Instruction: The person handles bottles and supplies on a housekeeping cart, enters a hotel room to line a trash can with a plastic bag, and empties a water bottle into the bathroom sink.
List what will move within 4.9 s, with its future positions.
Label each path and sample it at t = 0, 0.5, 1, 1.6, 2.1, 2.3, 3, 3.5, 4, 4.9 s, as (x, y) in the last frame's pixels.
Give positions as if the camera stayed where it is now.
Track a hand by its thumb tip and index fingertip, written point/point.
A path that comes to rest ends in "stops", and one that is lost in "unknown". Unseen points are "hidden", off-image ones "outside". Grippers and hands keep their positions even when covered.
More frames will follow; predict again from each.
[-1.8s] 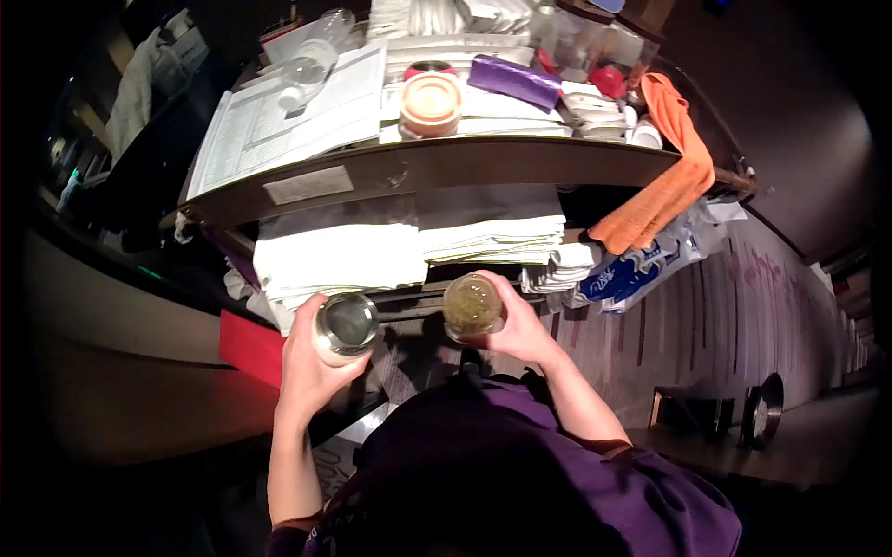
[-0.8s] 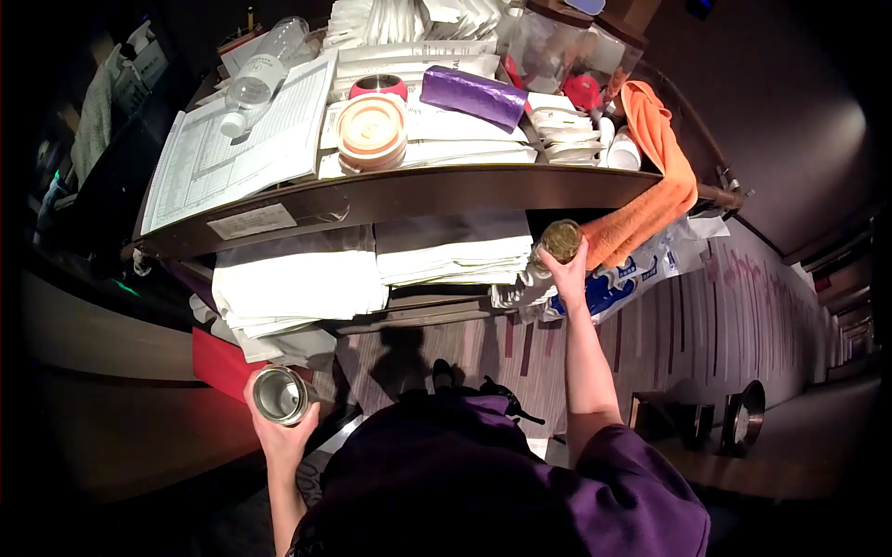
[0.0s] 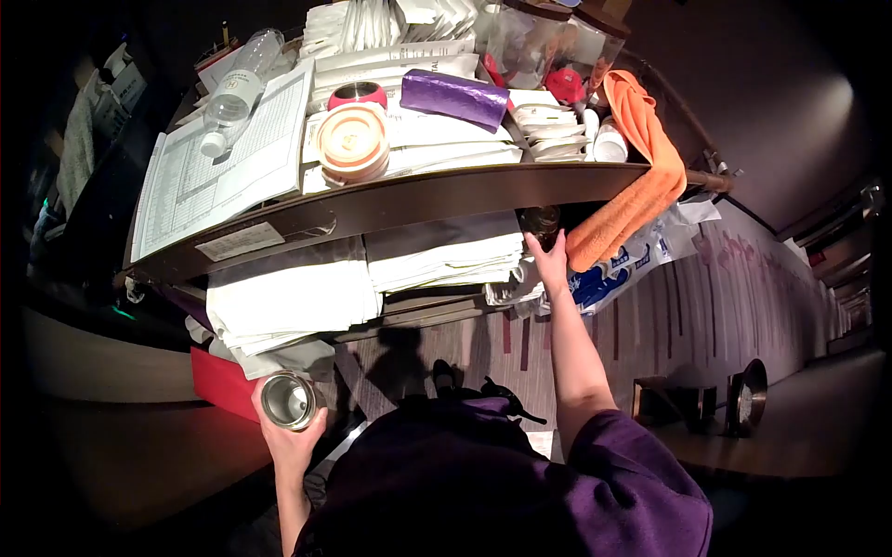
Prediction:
white thermos body: (288, 401) (292, 396) (277, 391) (306, 392) (317, 437) (290, 395) (302, 413) (306, 459) (281, 413) (265, 409)
white thermos lid with dark top: (351, 142) (351, 142) (346, 140) (291, 362) (289, 374) (273, 339) (268, 361) (277, 416) (249, 376) (232, 378)
glass tea bottle: (539, 223) (526, 234) (496, 260) stops
left hand: (321, 411)/(269, 375) (324, 408)/(265, 373) (312, 408)/(252, 365) (337, 414)/(292, 350) (331, 451)/(333, 376) (313, 396)/(277, 349) (321, 415)/(294, 354) (316, 470)/(334, 388) (310, 419)/(282, 359) (296, 423)/(268, 345)
right hand: (529, 237)/(560, 224) (494, 252)/(497, 236) (354, 184)/(305, 127) (310, 409)/(272, 335) (314, 419)/(267, 343) (280, 375)/(271, 307) (274, 389)/(242, 327) (281, 416)/(246, 403) (266, 401)/(237, 337) (248, 375)/(199, 293)

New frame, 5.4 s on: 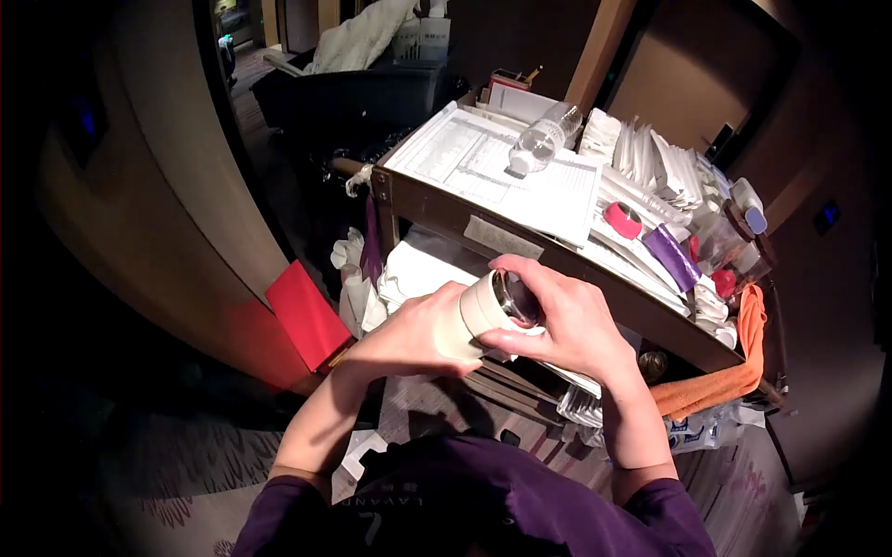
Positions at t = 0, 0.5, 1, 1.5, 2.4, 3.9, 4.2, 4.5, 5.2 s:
white thermos body: (450, 327) (448, 247) (597, 56) (558, 87) (545, 96) stops
white thermos lid with dark top: (505, 304) (511, 212) (641, 20) (569, 65) (549, 83) stops
glass tea bottle: (652, 366) hidden hidden hidden hidden hidden hidden (675, 389) (580, 376)
pink bottle cap: (623, 220) (623, 220) (623, 220) (623, 220) (626, 218) hidden (654, 376) (665, 387) (565, 364)
left hand: (475, 375)/(476, 308) (479, 283)/(458, 186) (373, 132)/(360, 124) (371, 131)/(361, 118) (353, 132)/(336, 119) (656, 373)/(656, 365) (647, 379)/(646, 371) (654, 406)/(655, 374) (562, 393)/(562, 344)
right hand: (495, 347)/(503, 261) (491, 261)/(517, 160) (623, 27)/(640, 9) (557, 73)/(574, 52) (622, 236)/(619, 200) (652, 373)/(665, 357) (652, 376)/(660, 365) (658, 392)/(676, 375) (632, 418)/(642, 366)

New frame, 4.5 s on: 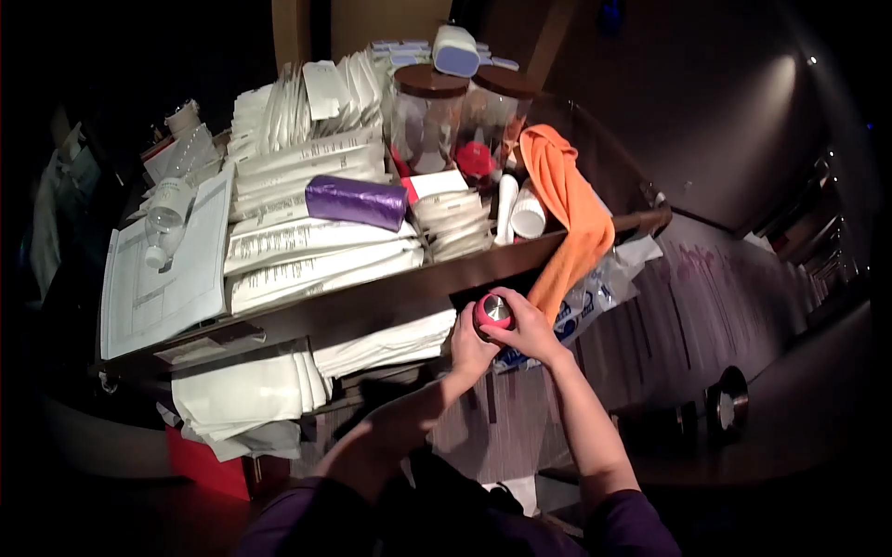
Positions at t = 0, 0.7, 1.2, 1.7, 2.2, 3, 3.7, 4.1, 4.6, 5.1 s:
glass tea bottle: (489, 329) (324, 435) (269, 487) (228, 506) (218, 499) hidden (200, 107) hidden hidden hidden
pink bottle cap: (493, 313) (328, 411) (258, 479) (204, 513) (195, 495) hidden (199, 79) (214, 107) hidden hidden
left hand: (503, 331)/(476, 302) (349, 438)/(304, 400) (297, 495)/(247, 452) (253, 511)/(198, 471) (243, 499)/(190, 466) unknown
right hand: (488, 327)/(497, 292) (407, 455)/(368, 394) (242, 508)/(216, 450) (224, 532)/(181, 507) (216, 516)/(169, 477) unknown

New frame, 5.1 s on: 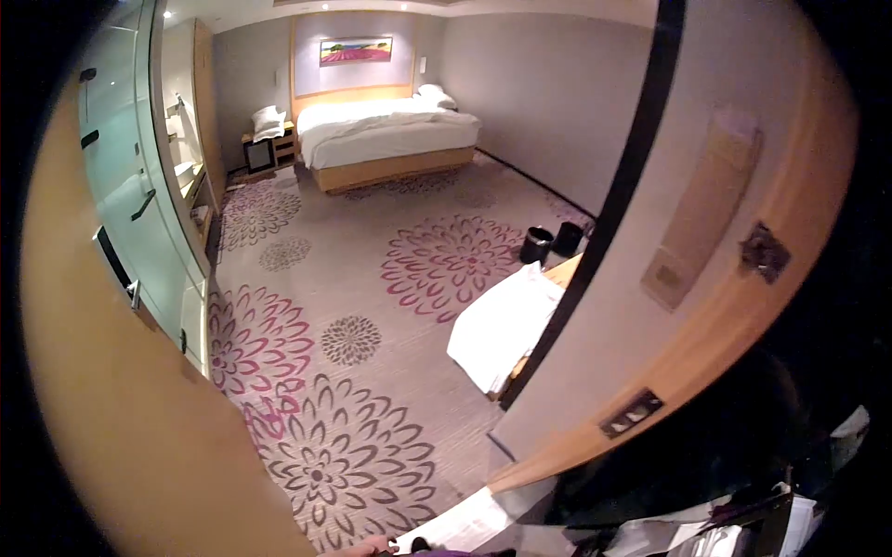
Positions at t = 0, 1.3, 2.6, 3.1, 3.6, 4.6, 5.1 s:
purple plastic trash bag: hidden hidden (501, 206) (545, 181) (557, 166) (569, 149) (574, 153)
left hand: (389, 545)/(385, 541) (333, 300)/(330, 303) (483, 215)/(486, 224) (498, 195)/(501, 203) (530, 177)/(531, 182) (565, 149)/(563, 151) (575, 153)/(575, 155)
right hand: outside (439, 322)/(441, 328) (514, 205)/(511, 208) (576, 129)/(579, 130) (530, 189)/(533, 190) (568, 147)/(568, 149) (579, 153)/(578, 154)

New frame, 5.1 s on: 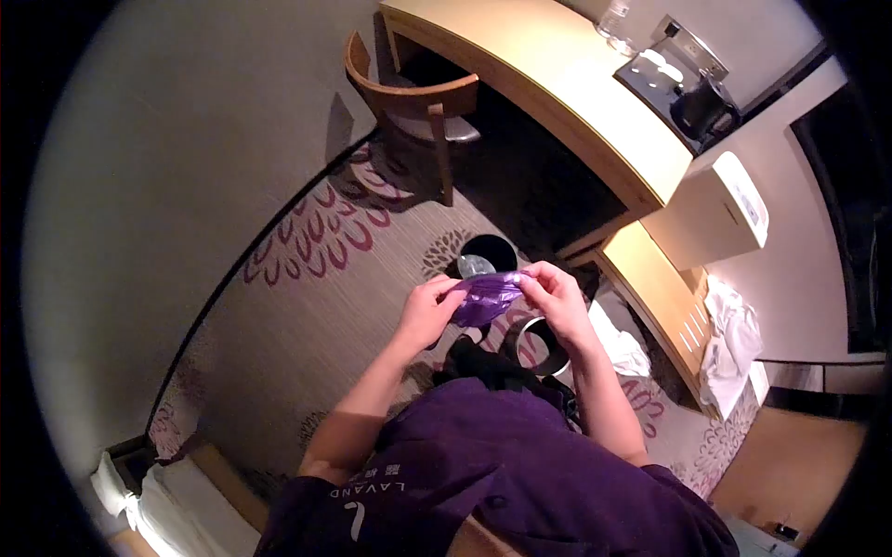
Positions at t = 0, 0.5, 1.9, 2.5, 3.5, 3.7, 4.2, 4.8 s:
purple plastic trash bag: (485, 298) (422, 125) (530, 216) (554, 235) (529, 241) (506, 236) (498, 270) (454, 320)
left hand: (466, 290)/(470, 288) (399, 100)/(409, 101) (545, 240)/(554, 219) (549, 220)/(555, 204) (523, 234)/(520, 233) (499, 205)/(501, 212) (461, 220)/(464, 216) (421, 256)/(416, 253)
right hand: (519, 276)/(520, 281) (505, 237)/(499, 237) (557, 236)/(555, 243) (557, 251)/(575, 233) (544, 255)/(545, 270) (536, 277)/(540, 287) (521, 301)/(524, 300) (507, 363)/(510, 362)

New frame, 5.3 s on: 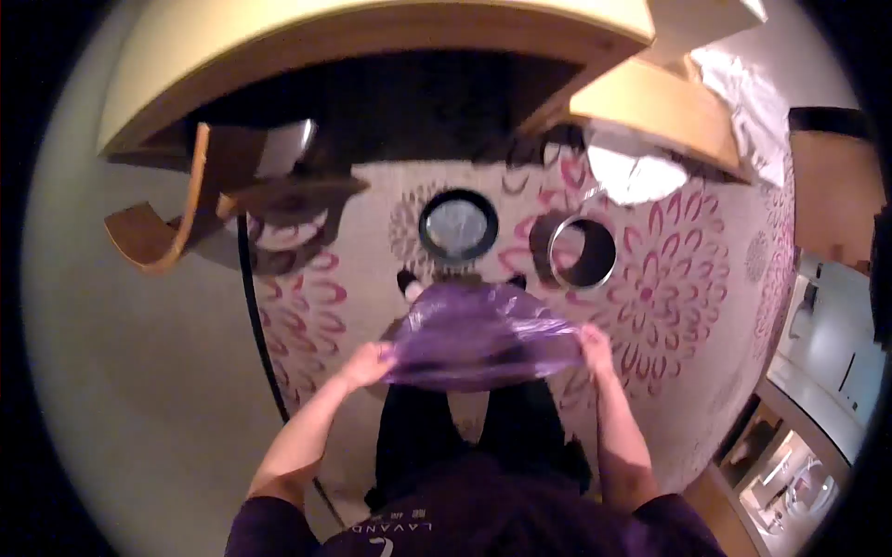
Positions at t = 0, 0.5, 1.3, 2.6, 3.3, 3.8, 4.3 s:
purple plastic trash bag: (477, 338) (482, 321) (443, 251) (459, 238) (451, 240) (453, 236) (458, 238)
black trash can shell with metal rim: (577, 251) (577, 251) (577, 251) (577, 251) (577, 251) (577, 251) (566, 266)
left hand: (402, 339)/(404, 334) (425, 340)/(427, 312) (383, 178)/(384, 168) (427, 271)/(437, 264) (474, 282)/(466, 284) (440, 265)/(438, 265) (429, 258)/(435, 261)
right hand: (572, 332)/(572, 332) (576, 350)/(580, 350) (478, 283)/(475, 275) (498, 270)/(492, 273) (471, 280)/(472, 274) (528, 268)/(519, 265) (556, 319)/(553, 311)

